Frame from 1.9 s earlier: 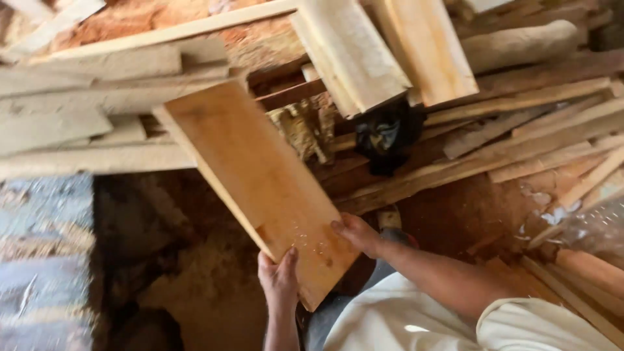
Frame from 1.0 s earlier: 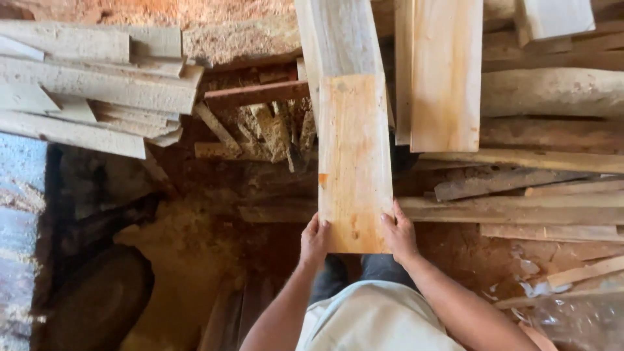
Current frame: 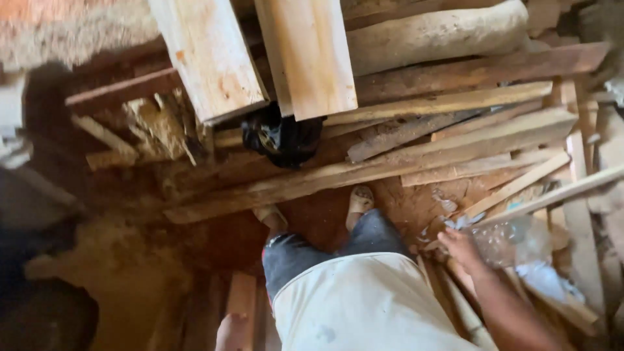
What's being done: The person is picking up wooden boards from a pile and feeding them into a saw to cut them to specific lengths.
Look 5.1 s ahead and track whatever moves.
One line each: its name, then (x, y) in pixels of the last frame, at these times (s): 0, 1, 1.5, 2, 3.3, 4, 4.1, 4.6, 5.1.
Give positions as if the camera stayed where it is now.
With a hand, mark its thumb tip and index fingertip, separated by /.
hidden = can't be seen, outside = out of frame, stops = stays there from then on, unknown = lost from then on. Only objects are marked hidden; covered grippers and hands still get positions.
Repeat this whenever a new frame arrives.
pale whitish board with a knot: outside outside outside outside (253, 79) (218, 32) stops
left hand: (258, 313)/(257, 331) (321, 194)/(315, 190) (420, 20)/(412, 24) outside (282, 125)/(288, 131) (331, 75)/(319, 82) (371, 72)/(361, 73) (393, 100)/(381, 101) (400, 2)/(382, 19)
right hand: (440, 237)/(445, 231) (519, 188)/(526, 190) outside outside (314, 79)/(318, 83) outside outside outside outside

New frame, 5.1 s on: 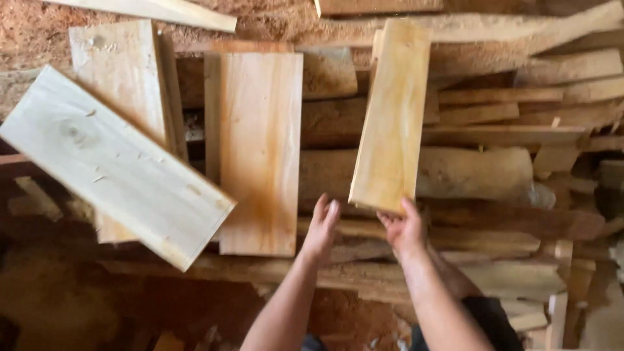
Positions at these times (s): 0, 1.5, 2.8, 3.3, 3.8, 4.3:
pale whitish board with a knot: (117, 166) (106, 184) outside outside outside outside
narrow yellowish wooden board: (392, 117) (212, 162) hidden hidden hidden hidden
left hand: (340, 206)/(326, 198) (138, 272)/(152, 266) outside outside outside outside
right hand: (405, 191)/(403, 191) (256, 244)/(275, 221) outside outside outside outside

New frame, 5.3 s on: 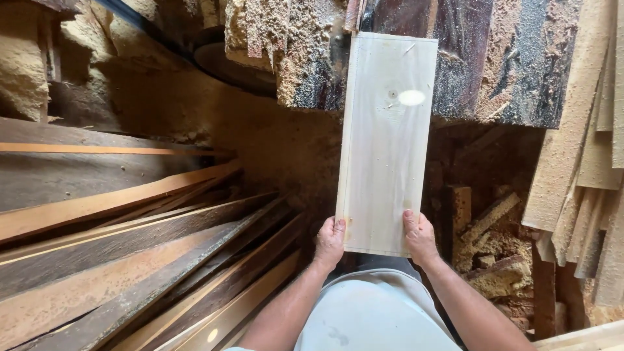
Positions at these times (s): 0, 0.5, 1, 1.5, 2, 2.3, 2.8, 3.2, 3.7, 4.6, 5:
pale whitish board with a knot: (386, 143) (385, 141) (386, 139) (386, 134) (387, 128) (388, 122) (389, 111) (389, 103) (390, 91) (394, 62) (394, 49)
left hand: (341, 219)/(345, 221) (340, 217)/(344, 219) (338, 212)/(343, 213) (337, 210)/(342, 211) (338, 203)/(344, 204) (339, 197)/(345, 199) (339, 187)/(344, 189) (339, 178)/(345, 181) (341, 166)/(346, 171) (344, 139)/(348, 144) (345, 127)/(348, 133)
right hand: (406, 205)/(405, 218) (406, 203)/(403, 216) (404, 199)/(402, 212) (402, 196)/(401, 211) (406, 188)/(404, 203) (407, 183)/(406, 198) (406, 172)/(405, 187) (409, 165)/(408, 180) (411, 152)/(409, 168) (413, 122)/(412, 140) (401, 126)/(428, 118)

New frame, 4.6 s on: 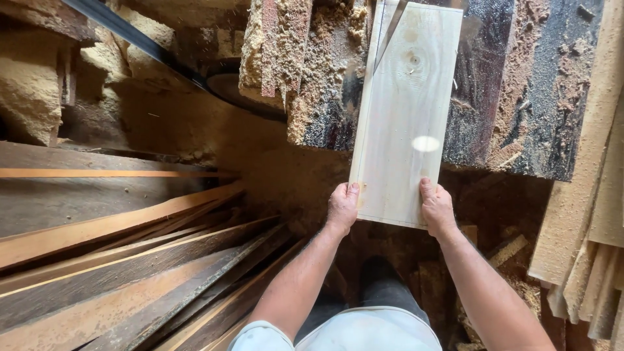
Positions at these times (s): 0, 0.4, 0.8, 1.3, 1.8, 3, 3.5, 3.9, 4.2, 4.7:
pale whitish board with a knot: (407, 113) (407, 101) (409, 90) (410, 76) (412, 64) (416, 33) (352, 25) (418, 10) (419, 3) outside
left hand: (352, 184)/(356, 188) (354, 173)/(357, 178) (356, 164)/(358, 170) (360, 151)/(360, 157) (358, 176)/(352, 146) (362, 142)/(359, 112) (363, 128)/(359, 99) (365, 120)/(360, 92) (368, 112)/(361, 89) (368, 99)/(361, 85)
right hand: (424, 174)/(422, 189) (411, 177)/(439, 170) (378, 207)/(399, 161) (380, 194)/(402, 148) (383, 181)/(406, 134) (387, 146)/(413, 98) (389, 132)/(414, 85) (391, 123)/(415, 76) (390, 115)/(416, 67) (393, 101)/(418, 56)

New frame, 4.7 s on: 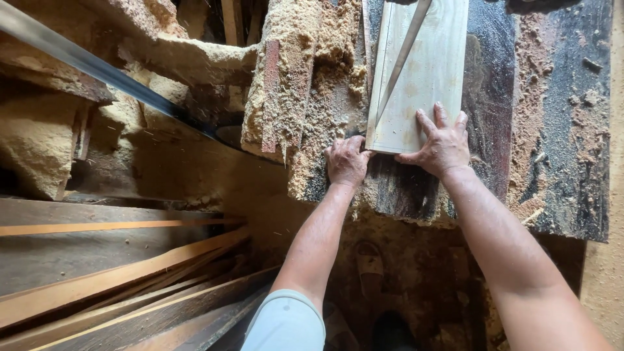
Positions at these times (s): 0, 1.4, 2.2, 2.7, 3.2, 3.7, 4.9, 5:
pale whitish board with a knot: (418, 57) (454, 34) (485, 131) (491, 240) (478, 217) (484, 204) (489, 185) (490, 186)
left hand: (372, 154)/(363, 141) (399, 178)/(391, 174) (460, 274)/(446, 233) (385, 296)/(370, 273) (366, 272)/(346, 233) (352, 225)/(355, 193) (354, 211)/(361, 179) (353, 210)/(361, 178)
right hand: (396, 159)/(420, 114) (449, 115)/(495, 73) (516, 218)/(530, 217) (408, 307)/(415, 318) (572, 224)/(619, 226) (580, 234)/(603, 239) (583, 211)/(604, 214) (584, 209)/(604, 213)

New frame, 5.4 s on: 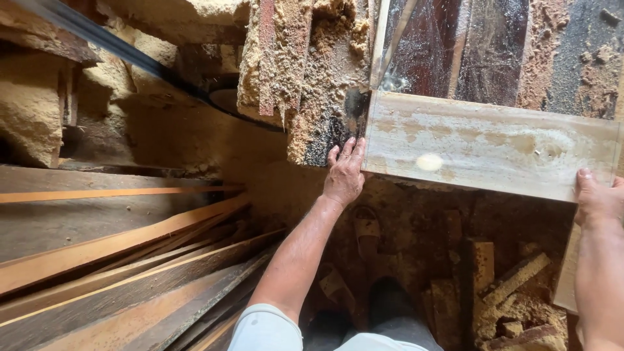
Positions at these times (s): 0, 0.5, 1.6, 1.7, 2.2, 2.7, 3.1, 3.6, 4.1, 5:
pale whitish board with a knot: (491, 146) (491, 144) (497, 120) (497, 117) (499, 102) (503, 85) (510, 76) (511, 73) (517, 64) (525, 93)
left hand: (353, 174)/(362, 142) (353, 170)/(362, 139) (359, 147)/(365, 118) (361, 144)/(365, 116) (371, 128)/(369, 106) (373, 113)/(367, 106) (381, 108)/(367, 102) (417, 98)/(425, 105) (425, 78)/(431, 90) (386, 272)/(384, 264)
right hand: (582, 167)/(600, 171) (582, 164)/(600, 169) (587, 137)/(609, 141) (588, 134)/(616, 143) (589, 117)/(592, 129) (593, 99)/(596, 107) (596, 91)/(609, 102) (599, 86)/(600, 93) (597, 99)/(609, 109) (583, 192)/(589, 207)

